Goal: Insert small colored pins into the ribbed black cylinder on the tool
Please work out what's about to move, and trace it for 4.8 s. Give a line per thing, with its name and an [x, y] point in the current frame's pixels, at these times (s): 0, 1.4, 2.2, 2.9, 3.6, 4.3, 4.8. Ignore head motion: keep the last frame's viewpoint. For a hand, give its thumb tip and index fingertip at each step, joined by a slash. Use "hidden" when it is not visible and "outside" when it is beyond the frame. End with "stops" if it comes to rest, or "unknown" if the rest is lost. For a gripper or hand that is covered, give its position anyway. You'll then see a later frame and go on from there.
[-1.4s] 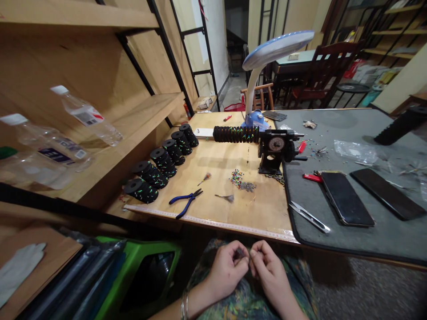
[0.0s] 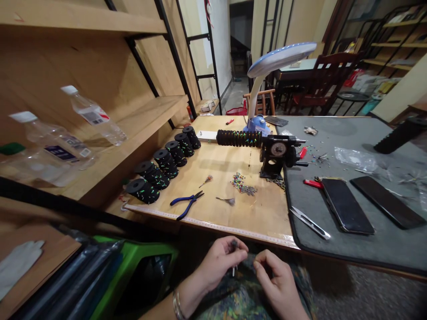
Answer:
bundle of fine wire pins with white stem: [234, 252] [242, 257] [243, 261] [238, 253] stops
right hand: [256, 261]/[258, 274] [247, 252]/[250, 263] [247, 252]/[249, 262] [243, 258]/[250, 275] stops

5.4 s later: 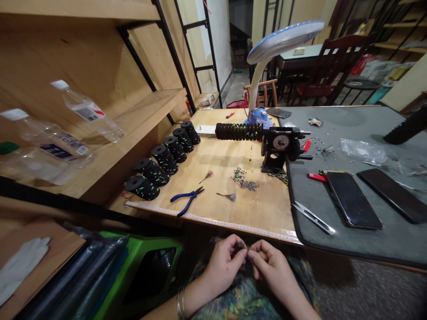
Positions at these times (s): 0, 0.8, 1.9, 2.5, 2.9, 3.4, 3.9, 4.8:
bundle of fine wire pins with white stem: [240, 250] [237, 247] [237, 254] [245, 251] [250, 248] [242, 247] [236, 246] [237, 246]
left hand: [247, 249]/[246, 254] [247, 243]/[242, 247] [247, 256]/[243, 255] [256, 278]/[272, 275] [258, 253]/[257, 255] [253, 243]/[249, 247] [246, 240]/[242, 245] [248, 244]/[244, 247]
right hand: [247, 248]/[251, 258] [250, 250]/[254, 251] [260, 266]/[254, 237] [257, 257]/[256, 226] [272, 251]/[254, 227] [250, 252]/[252, 263] [252, 249]/[256, 263] [250, 247]/[254, 261]

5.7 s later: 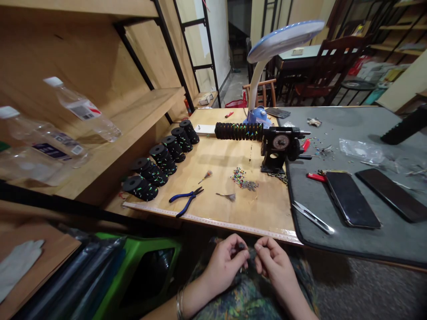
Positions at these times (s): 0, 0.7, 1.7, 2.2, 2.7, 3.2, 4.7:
bundle of fine wire pins with white stem: [239, 252] [239, 254] [235, 236] [218, 226] [236, 238] [229, 232] hidden
left hand: [250, 252]/[246, 253] [250, 258]/[248, 255] [239, 236]/[243, 240] [224, 216]/[229, 218] [256, 239]/[254, 241] [245, 227]/[240, 236] [216, 203]/[217, 202]
right hand: [255, 241]/[257, 250] [257, 243]/[258, 252] [252, 256]/[254, 265] [262, 244]/[265, 255] [256, 244]/[260, 253] [279, 235]/[273, 227] [290, 230]/[289, 236]

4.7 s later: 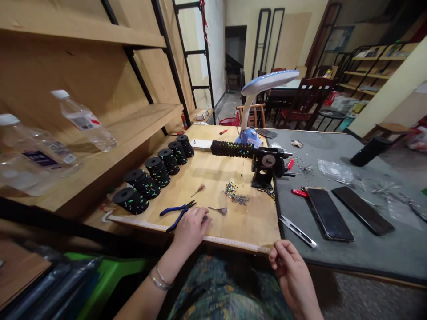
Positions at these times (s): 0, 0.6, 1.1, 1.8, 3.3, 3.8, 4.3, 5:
left hand: [207, 217]/[208, 216] [236, 210]/[238, 206] [277, 200]/[278, 198] [271, 198]/[277, 201] [245, 243]/[243, 241] [246, 242]/[244, 242] [247, 243]/[245, 243] [250, 248]/[247, 248]
right hand: [276, 242]/[276, 249] [274, 247]/[272, 255] [275, 251]/[270, 260] [275, 253]/[271, 261] [242, 257]/[245, 271] [243, 258]/[247, 271] [243, 257]/[247, 270] [247, 251]/[245, 259]

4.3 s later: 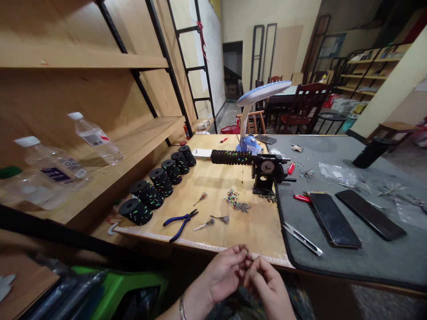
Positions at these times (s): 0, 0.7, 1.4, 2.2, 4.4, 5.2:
small dark metal swivel weight: [249, 257] [250, 258] [243, 256] hidden [242, 246] [242, 246]
left hand: [249, 252]/[247, 251] [252, 257]/[249, 257] [242, 237]/[235, 243] [215, 240]/[212, 247] [214, 211]/[222, 211] [201, 224]/[208, 220]
right hand: [246, 267]/[251, 281] [249, 260]/[248, 269] [246, 258]/[241, 262] [251, 223]/[245, 223] unknown

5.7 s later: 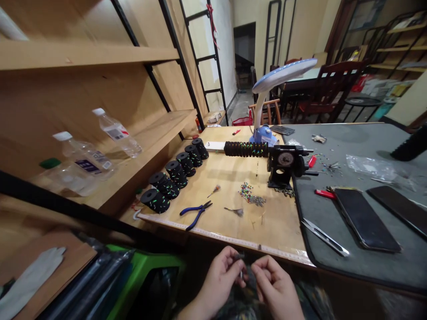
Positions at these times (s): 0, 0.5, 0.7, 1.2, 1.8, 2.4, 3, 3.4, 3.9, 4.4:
bundle of fine wire pins with white stem: [240, 265] [245, 267] [246, 267] [247, 267] [245, 273] [242, 267] stops
left hand: [247, 257]/[242, 263] [255, 268]/[244, 274] [253, 269]/[245, 274] [253, 270]/[245, 275] [254, 267]/[248, 273] stops
right hand: [253, 263]/[253, 274] [250, 262]/[251, 273] [250, 263]/[251, 273] [250, 262]/[253, 272] [254, 261]/[254, 269] [251, 271]/[260, 288] [250, 270]/[260, 287] [250, 272]/[260, 290] [251, 271]/[260, 289] [250, 268]/[259, 285]

